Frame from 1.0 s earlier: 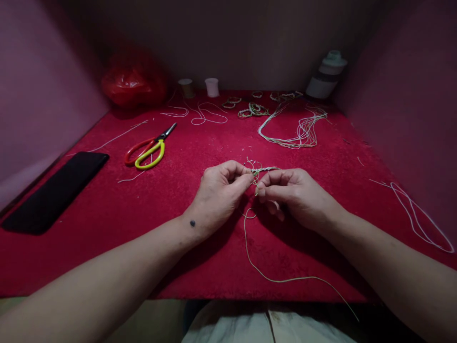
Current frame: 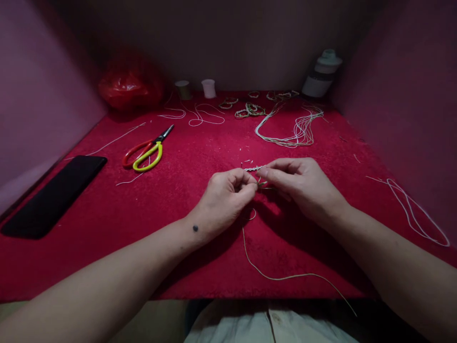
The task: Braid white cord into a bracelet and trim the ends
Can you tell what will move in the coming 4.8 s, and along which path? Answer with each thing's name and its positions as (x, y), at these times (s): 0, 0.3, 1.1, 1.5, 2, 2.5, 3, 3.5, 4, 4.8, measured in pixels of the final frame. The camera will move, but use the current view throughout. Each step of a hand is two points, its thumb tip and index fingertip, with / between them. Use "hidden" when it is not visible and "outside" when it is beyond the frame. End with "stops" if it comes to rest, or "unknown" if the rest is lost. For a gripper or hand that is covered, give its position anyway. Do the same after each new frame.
small green and white braided cord bracelet: (259, 184) (259, 186) (253, 177) (251, 174) (254, 178) (260, 188) (254, 176) (254, 176) (253, 181) (252, 180)
left hand: (259, 186)/(256, 193) (261, 192)/(258, 198) (254, 177)/(248, 186) (251, 174)/(247, 184) (253, 178)/(249, 186) (259, 187)/(257, 195) (252, 175)/(247, 184) (254, 177)/(252, 185) (256, 174)/(244, 188) (251, 176)/(249, 186)
right hand: (259, 172)/(260, 181) (258, 175)/(263, 181) (257, 182)/(254, 184) (257, 189)/(258, 195) (269, 170)/(264, 171) (260, 181)/(255, 188) (268, 175)/(263, 178) (254, 180)/(258, 184) (253, 183)/(255, 188) (252, 181)/(261, 187)

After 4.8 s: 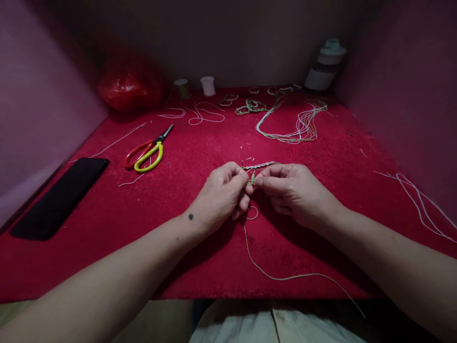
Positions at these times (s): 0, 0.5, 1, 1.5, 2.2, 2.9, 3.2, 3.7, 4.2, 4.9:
left hand: (252, 174)/(250, 185) (252, 173)/(249, 184) (255, 181)/(258, 172) (255, 178)/(253, 186) (259, 180)/(255, 189) (258, 177)/(252, 185) (259, 179)/(256, 187) (259, 180)/(255, 185) (260, 178)/(254, 183) (261, 181)/(256, 190)
right hand: (253, 180)/(262, 185) (253, 177)/(266, 184) (254, 176)/(260, 186) (256, 177)/(263, 182) (254, 173)/(265, 184) (261, 178)/(256, 180) (257, 173)/(259, 175) stops

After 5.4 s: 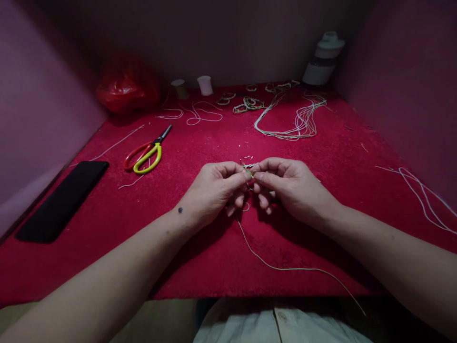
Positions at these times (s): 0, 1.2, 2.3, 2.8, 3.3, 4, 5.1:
left hand: (257, 175)/(249, 187) (245, 171)/(243, 180) (243, 184)/(251, 189) (248, 176)/(246, 182) (251, 178)/(248, 187) (254, 178)/(249, 190) (251, 174)/(248, 176)
right hand: (250, 174)/(253, 176) (259, 173)/(266, 180) (258, 172)/(268, 179) (260, 174)/(266, 180) (258, 179)/(259, 183) (255, 179)/(258, 185) (254, 186)/(256, 191)

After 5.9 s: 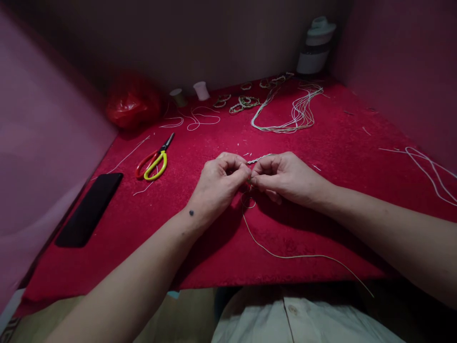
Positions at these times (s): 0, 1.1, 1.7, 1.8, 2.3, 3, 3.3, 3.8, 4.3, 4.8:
small green and white braided cord bracelet: (251, 180) (257, 161) (259, 162) (258, 163) (257, 162) (255, 163) (253, 164) stops
left hand: (252, 171)/(250, 173) (234, 159)/(234, 157) (255, 174)/(256, 178) (254, 173)/(257, 176) (249, 173)/(253, 177) (248, 170)/(250, 174) (253, 171)/(250, 172) (254, 172)/(250, 168) (252, 167)/(247, 168) (244, 162)/(240, 163)
right hand: (255, 183)/(257, 187) (260, 163)/(267, 165) (263, 166)/(270, 167) (263, 167)/(270, 168) (263, 164)/(269, 165) (260, 167)/(266, 170) (256, 167)/(261, 169) (255, 167)/(263, 173) stops

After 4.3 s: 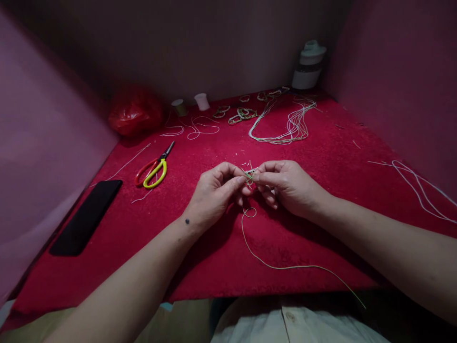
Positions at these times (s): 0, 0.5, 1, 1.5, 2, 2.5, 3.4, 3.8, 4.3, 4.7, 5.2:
small green and white braided cord bracelet: (250, 177) (249, 176) (248, 178) (244, 187) (243, 199) (246, 190) (248, 182) stops
left hand: (249, 178)/(245, 179) (241, 173)/(238, 173) (247, 179)/(240, 183) (243, 167)/(239, 176) (251, 174)/(245, 180) (239, 167)/(232, 176) (249, 188)/(248, 194) (256, 186)/(249, 188) (253, 186)/(248, 191) stops
right hand: (250, 177)/(258, 184) (251, 177)/(260, 185) (251, 179)/(258, 185) (251, 189)/(255, 193) (249, 199)/(254, 203) (251, 191)/(255, 194) (250, 182)/(256, 189) (251, 180)/(256, 186) (248, 178)/(261, 188) (252, 171)/(258, 183) (252, 171)/(259, 182)

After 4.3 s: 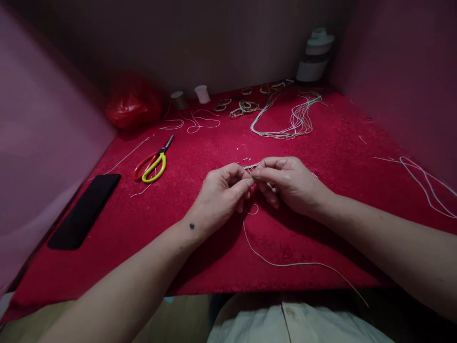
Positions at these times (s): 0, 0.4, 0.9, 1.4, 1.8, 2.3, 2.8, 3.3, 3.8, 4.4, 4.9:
left hand: (255, 181)/(250, 187) (256, 181)/(248, 187) (253, 180)/(252, 187) (254, 173)/(249, 179) (255, 172)/(251, 182) (253, 183)/(252, 186) (254, 183)/(251, 183) (255, 182)/(254, 185) (256, 178)/(254, 186) (252, 174)/(246, 176) (252, 178)/(247, 179)
right hand: (250, 173)/(263, 184) (254, 166)/(260, 178) (254, 166)/(261, 178) (252, 169)/(258, 172) (252, 169)/(259, 172) (253, 170)/(259, 172) (256, 168)/(262, 171) (255, 168)/(261, 169) (253, 167)/(261, 169) (250, 175)/(251, 174) (250, 180)/(254, 183)

